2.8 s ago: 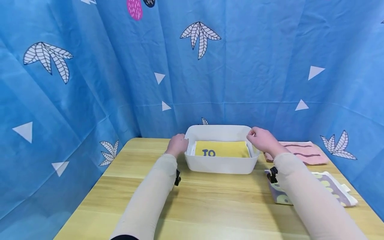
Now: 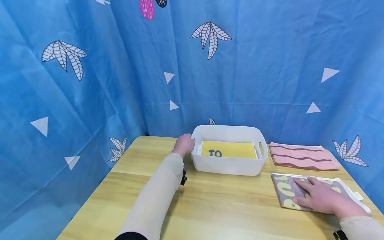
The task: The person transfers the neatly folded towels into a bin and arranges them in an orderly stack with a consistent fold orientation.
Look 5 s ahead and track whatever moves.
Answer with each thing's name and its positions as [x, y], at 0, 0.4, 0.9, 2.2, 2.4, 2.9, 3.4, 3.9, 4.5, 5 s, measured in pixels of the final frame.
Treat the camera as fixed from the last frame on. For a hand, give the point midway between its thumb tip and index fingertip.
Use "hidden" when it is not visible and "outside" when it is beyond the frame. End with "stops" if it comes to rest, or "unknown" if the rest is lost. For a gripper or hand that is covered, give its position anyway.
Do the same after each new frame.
gray towel with yellow letters: [317, 193] [316, 193] [309, 196] [250, 198] [241, 198] [234, 197] stops
left hand: [191, 140] [191, 140] [190, 140] [191, 140] [191, 140] [191, 140] [190, 138] [187, 154] [195, 180] [197, 190]
right hand: [293, 189] [291, 189] [284, 193] [231, 198] [222, 198] [215, 195] [224, 190] [256, 185] [260, 190] [261, 195]

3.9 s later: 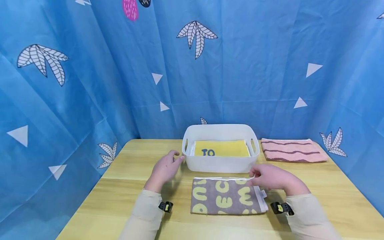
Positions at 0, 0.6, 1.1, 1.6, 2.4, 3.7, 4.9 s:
gray towel with yellow letters: [227, 195] [227, 196] [226, 196] [226, 196] [226, 195] [224, 181] [221, 159]
left hand: [178, 156] [187, 181] [190, 192] [191, 197] [190, 196] [189, 177] [185, 156]
right hand: [249, 183] [253, 187] [254, 192] [254, 193] [253, 194] [252, 178] [247, 154]

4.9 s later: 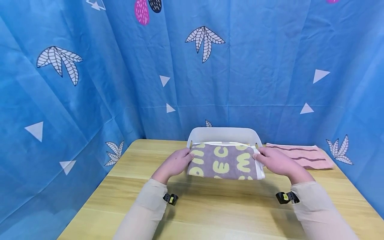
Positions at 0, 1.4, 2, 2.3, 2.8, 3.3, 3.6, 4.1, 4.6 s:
gray towel with yellow letters: [225, 161] [223, 144] [219, 152] stops
left hand: [190, 156] [192, 140] [193, 142] [193, 141] [188, 138] [187, 142] stops
right hand: [252, 157] [246, 140] [251, 140] [251, 140] [250, 140] [251, 139] [258, 139] [276, 147] [279, 151]

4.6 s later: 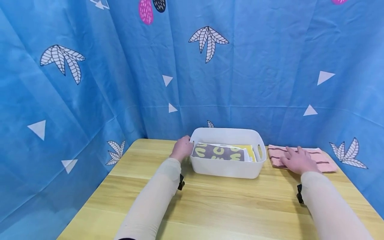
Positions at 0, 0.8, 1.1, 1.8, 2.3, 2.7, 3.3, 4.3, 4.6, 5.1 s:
pink towel with wavy stripes: [302, 159] [301, 160] [303, 167] [300, 184] [291, 196] [279, 200] [246, 199] [233, 199] stops
left hand: [189, 142] [189, 143] [189, 143] [188, 143] [189, 143] [189, 143] [189, 143] [189, 146] [191, 166] [198, 194]
right hand: [282, 153] [281, 159] [280, 163] [275, 181] [266, 193] [254, 197] [225, 196] [230, 191] [250, 188] [258, 196]

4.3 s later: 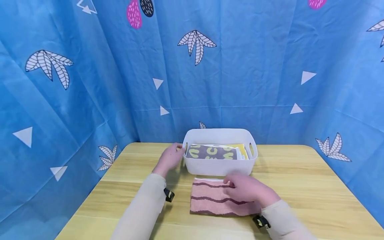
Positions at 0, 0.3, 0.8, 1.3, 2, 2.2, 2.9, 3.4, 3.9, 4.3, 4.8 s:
pink towel with wavy stripes: [226, 197] [226, 197] [224, 197] [223, 197] [223, 196] [223, 196] [221, 187] [220, 181] [219, 168] [219, 156] [218, 145]
left hand: [181, 147] [184, 167] [191, 194] [191, 198] [190, 197] [189, 196] [188, 187] [186, 180] [187, 163] [187, 153] [188, 143]
right hand: [222, 189] [241, 185] [249, 193] [249, 196] [249, 196] [249, 195] [246, 184] [245, 176] [246, 165] [245, 152] [244, 143]

